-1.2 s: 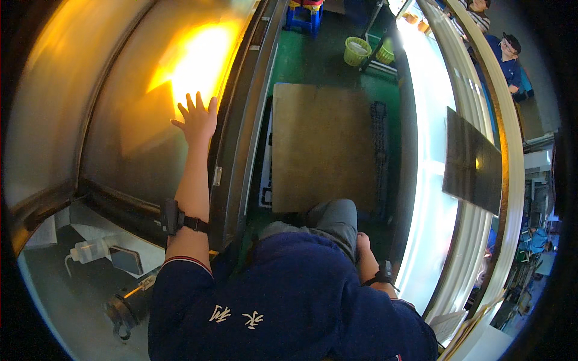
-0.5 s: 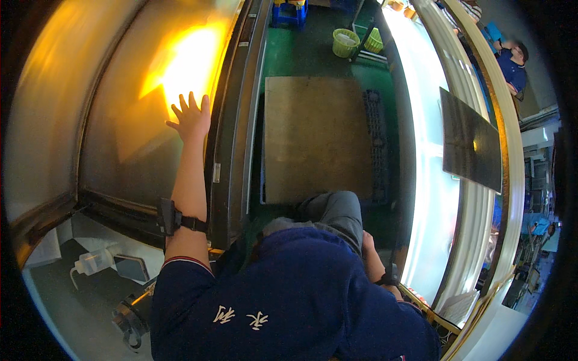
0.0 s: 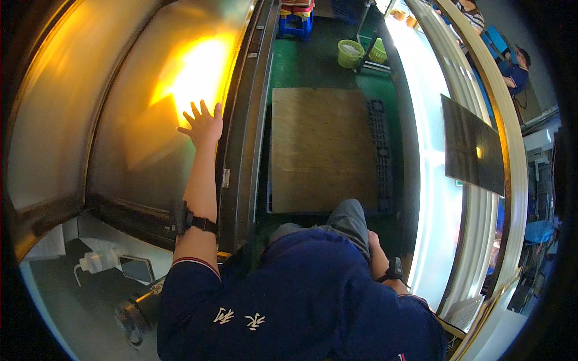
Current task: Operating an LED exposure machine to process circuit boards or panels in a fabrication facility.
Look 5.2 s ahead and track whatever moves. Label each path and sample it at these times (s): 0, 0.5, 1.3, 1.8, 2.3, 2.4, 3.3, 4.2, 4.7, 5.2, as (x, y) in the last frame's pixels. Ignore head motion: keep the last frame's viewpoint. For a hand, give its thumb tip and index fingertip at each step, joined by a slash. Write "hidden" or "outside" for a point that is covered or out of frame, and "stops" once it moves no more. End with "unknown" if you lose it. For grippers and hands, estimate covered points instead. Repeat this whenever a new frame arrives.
right hand: (366, 229)/(364, 231) (366, 243)/(366, 242) (369, 239)/(367, 239) (358, 214)/(356, 215) (356, 242)/(356, 243) (361, 244)/(361, 246) (346, 225)/(346, 224) (322, 212)/(317, 209) (313, 274)/(293, 270) (278, 276)/(252, 256)

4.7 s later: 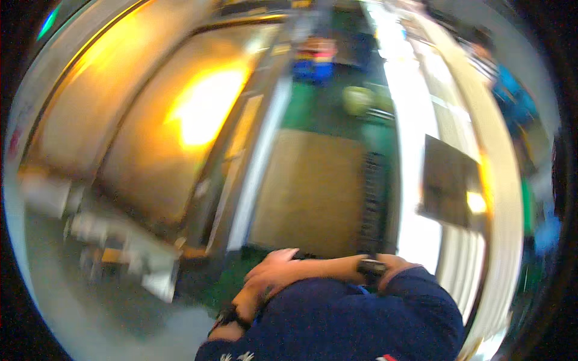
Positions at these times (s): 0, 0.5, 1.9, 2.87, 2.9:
thin gray metal panel: hidden hidden (536, 246) (503, 191) (504, 191)
left hand: (297, 262)/(295, 249) (296, 241)/(296, 230) (259, 266)/(259, 260) (254, 233)/(257, 234) (252, 235)/(254, 236)
right hand: (266, 296)/(248, 287) (231, 287)/(213, 264) (290, 254)/(289, 255) (472, 128)/(462, 126) (475, 128)/(465, 126)

